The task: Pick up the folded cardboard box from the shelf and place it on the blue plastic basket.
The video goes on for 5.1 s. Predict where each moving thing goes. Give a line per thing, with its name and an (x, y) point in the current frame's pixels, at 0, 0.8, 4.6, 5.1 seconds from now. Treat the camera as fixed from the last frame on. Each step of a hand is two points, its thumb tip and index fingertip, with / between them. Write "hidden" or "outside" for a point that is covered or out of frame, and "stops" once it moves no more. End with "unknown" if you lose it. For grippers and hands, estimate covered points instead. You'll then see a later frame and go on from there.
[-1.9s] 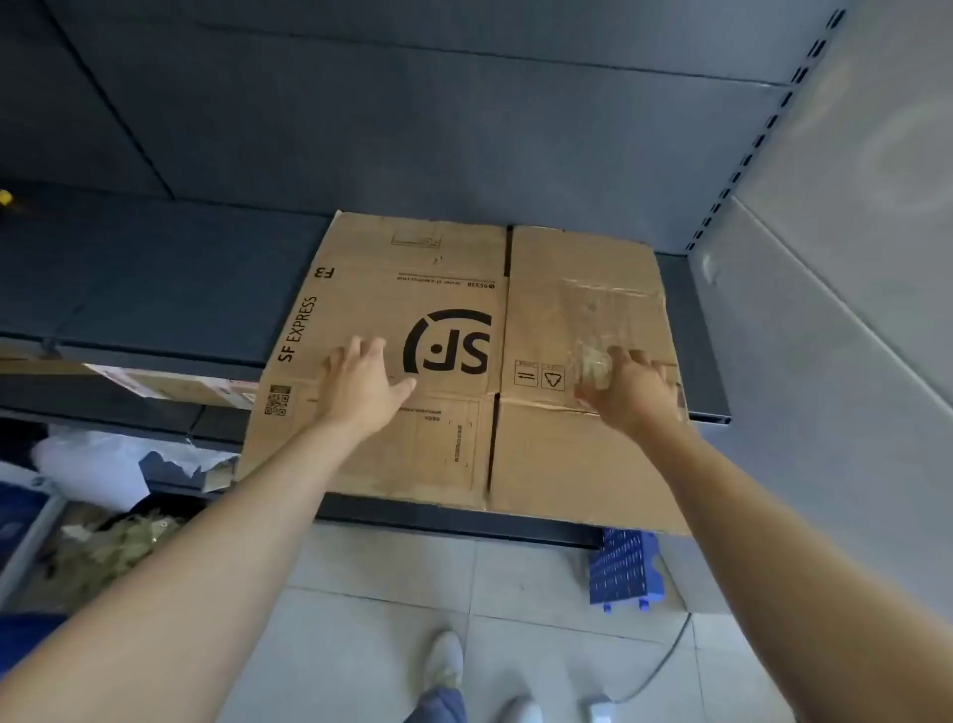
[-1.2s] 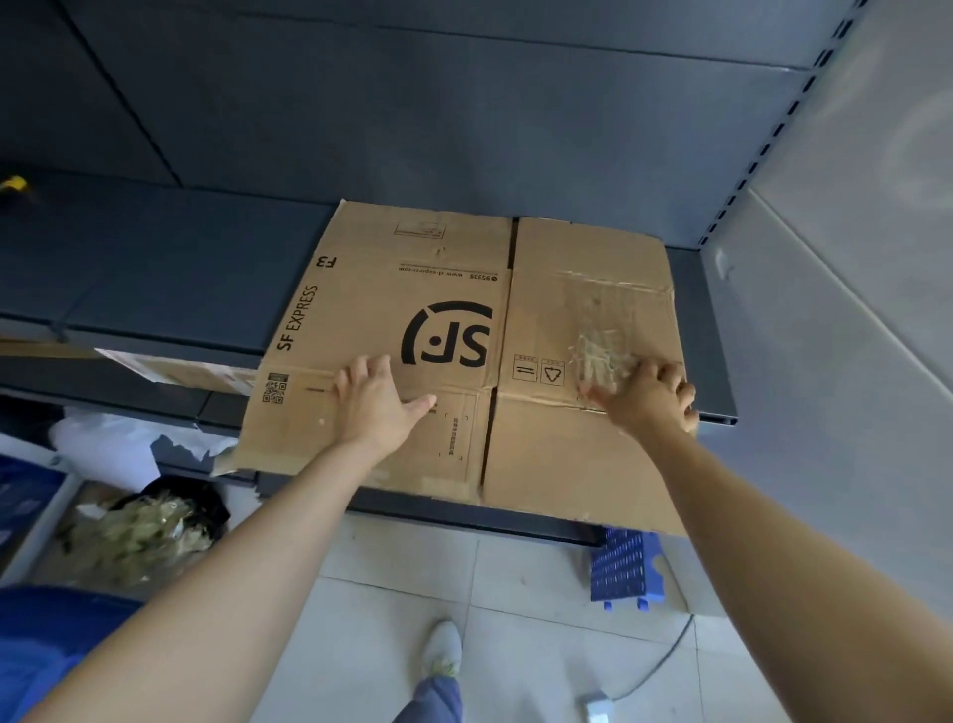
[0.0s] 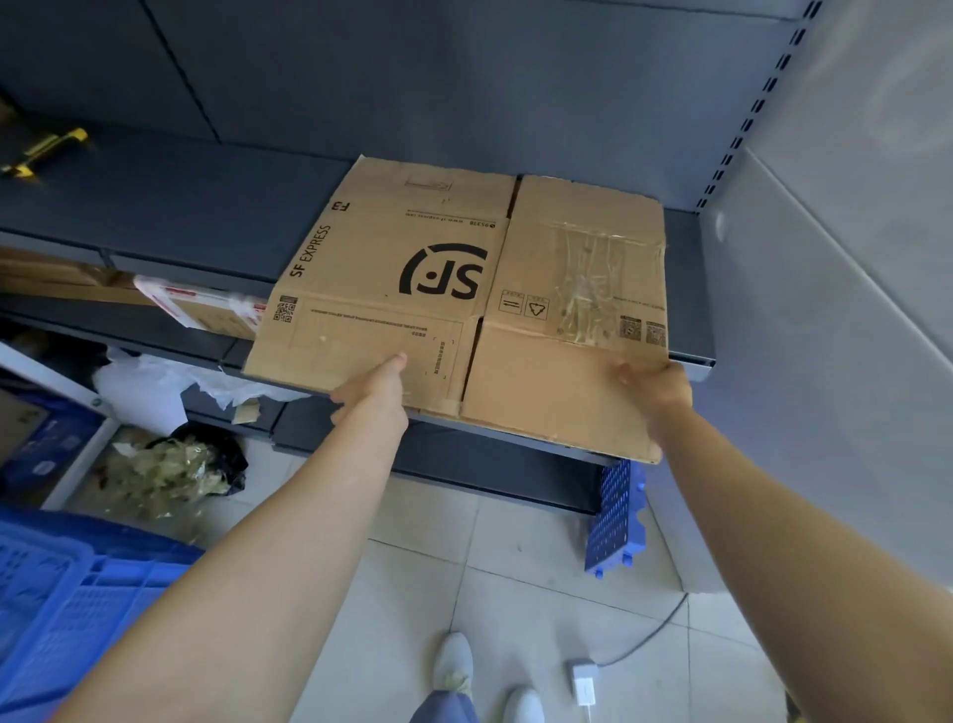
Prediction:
brown SF Express cardboard box: (469, 301) (443, 307) outside outside
left hand: (405, 347)/(358, 386) (386, 360)/(288, 364) outside outside
right hand: (614, 358)/(651, 372) (599, 352)/(621, 370) outside outside

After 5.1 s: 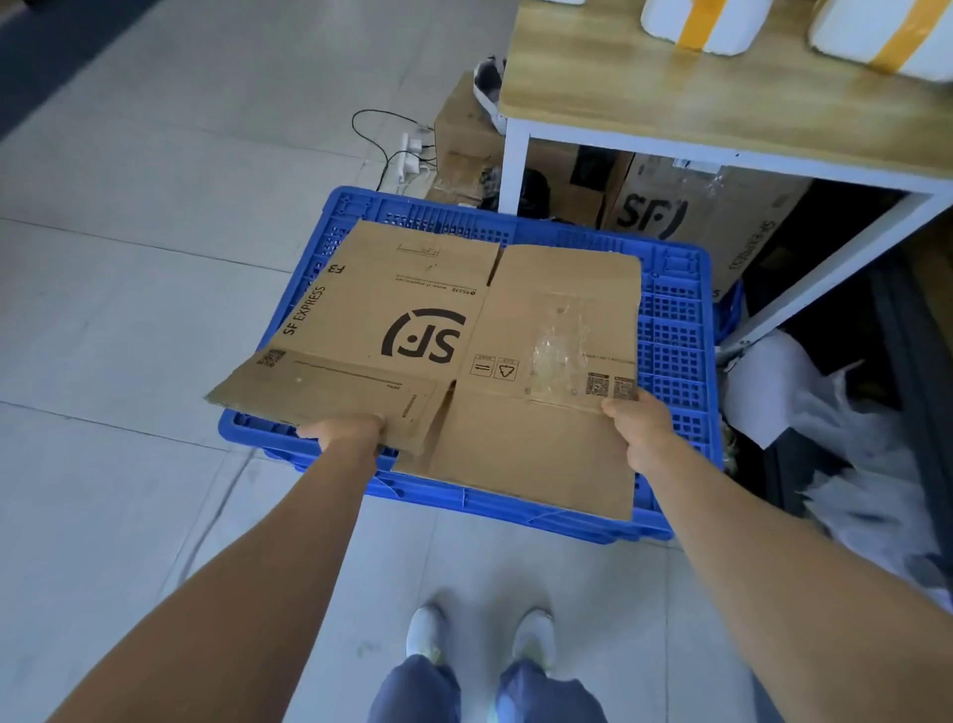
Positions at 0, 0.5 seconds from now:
left hand: (373, 422)/(367, 430) (406, 434)/(368, 424)
right hand: (601, 403)/(601, 394) (589, 425)/(606, 429)

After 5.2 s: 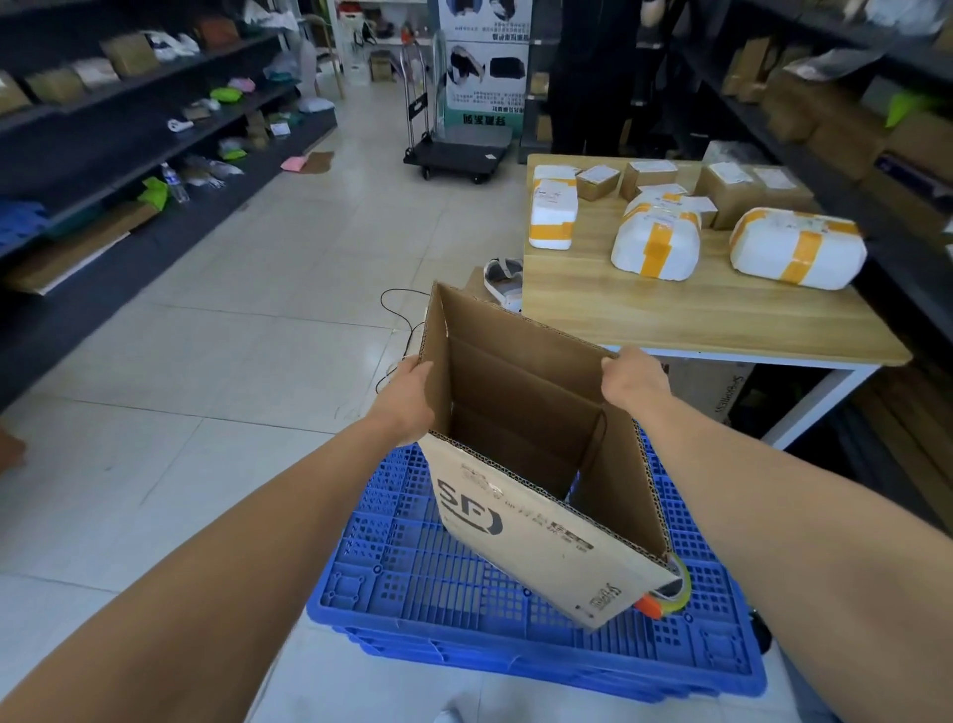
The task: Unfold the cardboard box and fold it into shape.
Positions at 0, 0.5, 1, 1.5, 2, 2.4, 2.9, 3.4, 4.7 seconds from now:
brown SF Express cardboard box: (536, 459) (511, 451) (518, 456) (507, 450) (524, 457) (524, 456) (527, 456) (519, 458) (523, 477)
left hand: (417, 405)/(428, 359) (386, 389)/(398, 379) (409, 401)/(407, 340) (410, 406)/(411, 377) (396, 389)/(391, 362) (428, 370)/(414, 360) (458, 399)/(450, 371) (479, 468)/(472, 434) (480, 467)/(471, 466)
right hand: (609, 365)/(615, 372) (627, 362)/(624, 374) (588, 359)/(635, 327) (628, 381)/(624, 389) (639, 394)/(627, 391) (621, 379)/(646, 384) (640, 368)/(659, 384) (587, 409)/(597, 397) (607, 363)/(623, 342)

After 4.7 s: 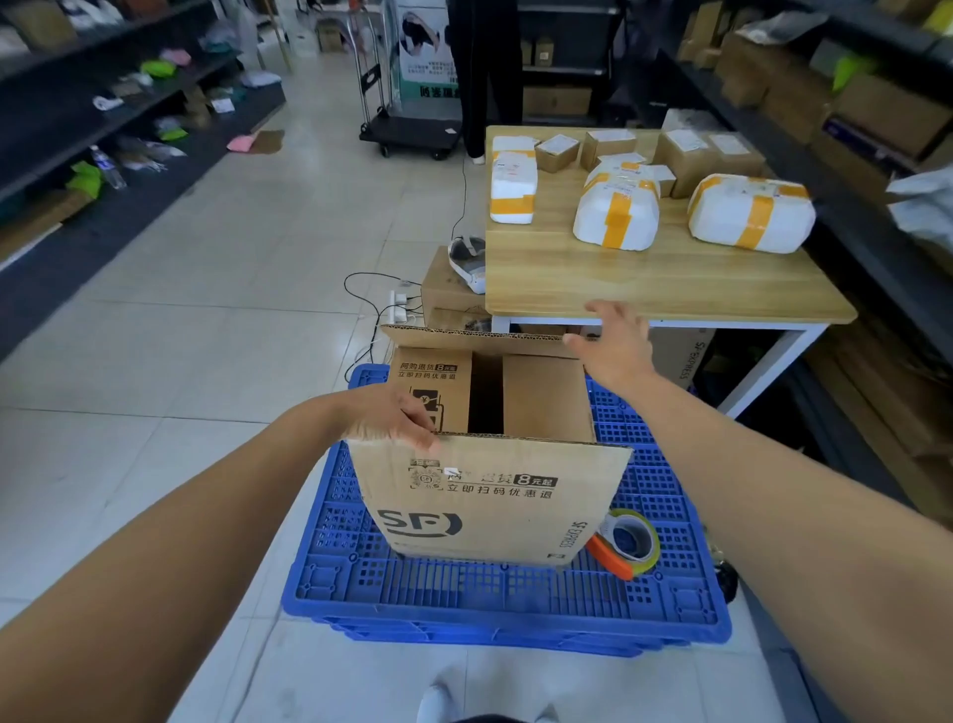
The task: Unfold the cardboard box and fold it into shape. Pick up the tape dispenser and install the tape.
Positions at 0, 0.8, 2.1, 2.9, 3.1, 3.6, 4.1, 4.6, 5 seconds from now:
orange tape dispenser with yellowish tape roll: (624, 544) (624, 544) (624, 544) (624, 544) (624, 544) (619, 542) (615, 511) (676, 382) (618, 357)
left hand: (443, 447)/(435, 447) (420, 416)/(418, 423) (423, 448)/(433, 384) (447, 427)/(478, 402) (493, 423)/(516, 406) (523, 431)/(539, 413) (520, 430)/(538, 414) (573, 359)/(573, 356) (549, 342)/(559, 349)
right hand: (568, 335)/(584, 313) (554, 305)/(546, 313) (531, 412)/(531, 407) (583, 402)/(585, 387) (625, 435)/(633, 424) (602, 557)/(612, 539) (603, 511)/(607, 505) (691, 402)/(675, 384) (680, 373)/(606, 363)

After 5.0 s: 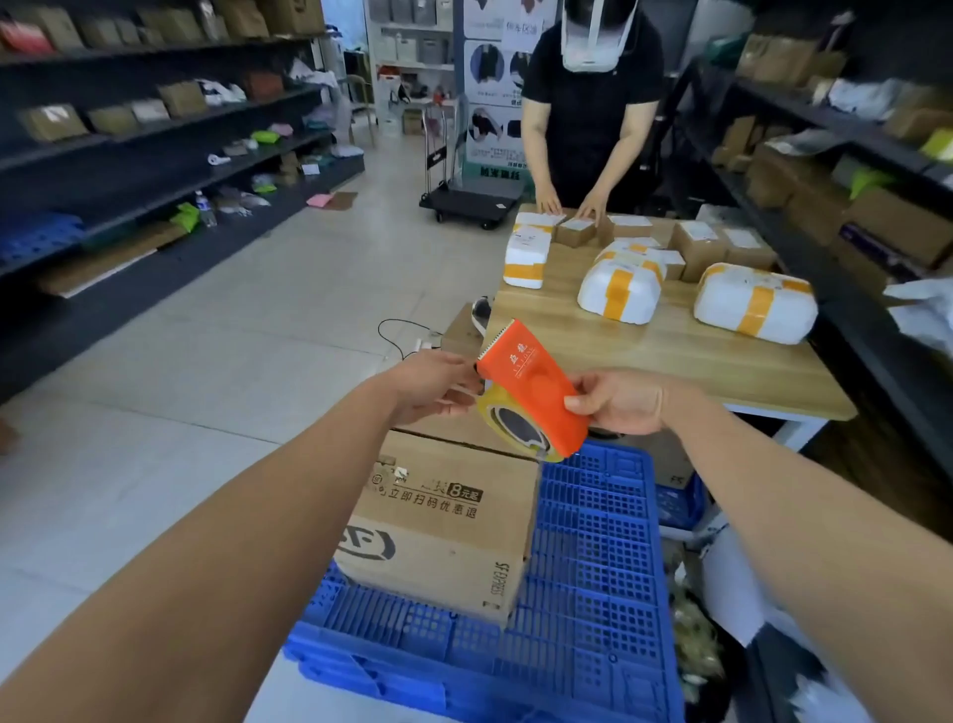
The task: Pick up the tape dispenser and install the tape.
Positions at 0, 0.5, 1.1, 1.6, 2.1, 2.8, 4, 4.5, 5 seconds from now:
orange tape dispenser with yellowish tape roll: (529, 395) (432, 346) (420, 326) (433, 356) (447, 370) (444, 371) (434, 337) stops
left hand: (482, 378)/(488, 385) (412, 335)/(420, 350) (387, 347)/(407, 362) (421, 338)/(429, 337) (430, 349)/(435, 341) (428, 355)/(436, 351) (441, 308)/(445, 341) (427, 329)/(440, 337) (454, 321)/(457, 351)
right hand: (566, 412)/(530, 404) (452, 316)/(443, 335) (465, 291)/(425, 312) (455, 391)/(432, 371) (485, 411)/(448, 374) (484, 401)/(443, 372) (475, 279)/(434, 313) (470, 285)/(428, 317) (456, 294)/(426, 321)

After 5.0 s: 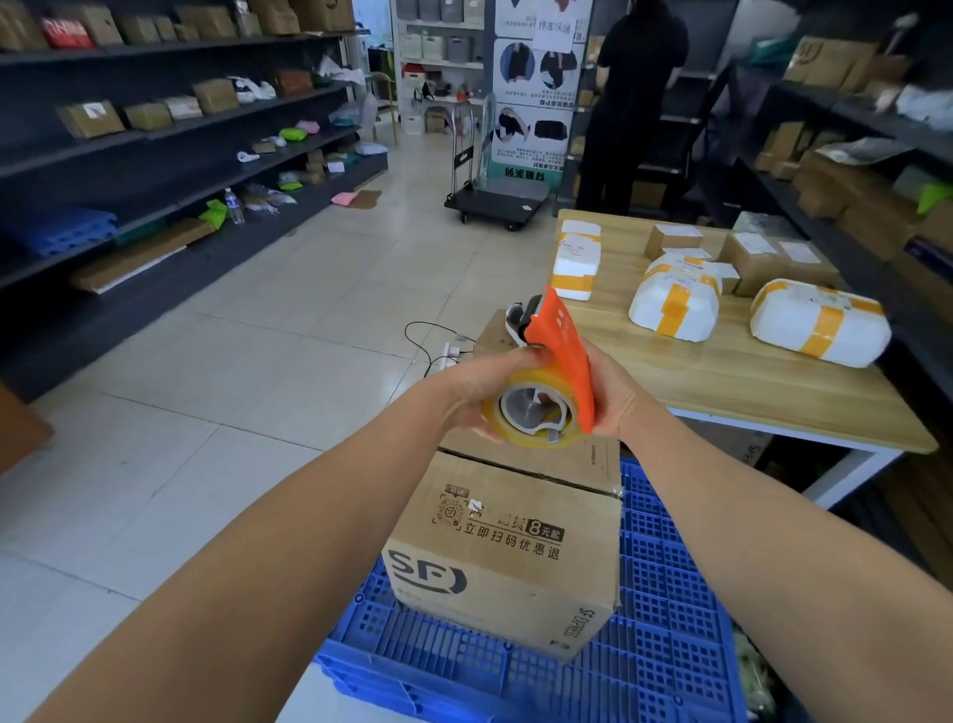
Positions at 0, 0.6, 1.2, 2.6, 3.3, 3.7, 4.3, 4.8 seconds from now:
orange tape dispenser with yellowish tape roll: (541, 380) (545, 337) (518, 353) (505, 390) (512, 399) (508, 374) (511, 370) (519, 367)
left hand: (559, 357)/(549, 384) (529, 358)/(527, 362) (478, 355)/(485, 317) (514, 370)/(511, 333) (503, 358)/(505, 334) (508, 356)/(510, 354) (498, 367)/(514, 345) (516, 369)/(510, 332)
right hand: (554, 324)/(517, 351) (609, 306)/(537, 319) (534, 379)/(533, 356) (512, 411)/(493, 383) (510, 395)/(494, 378) (510, 396)/(491, 378) (505, 378)/(494, 367) (532, 330)/(516, 347)

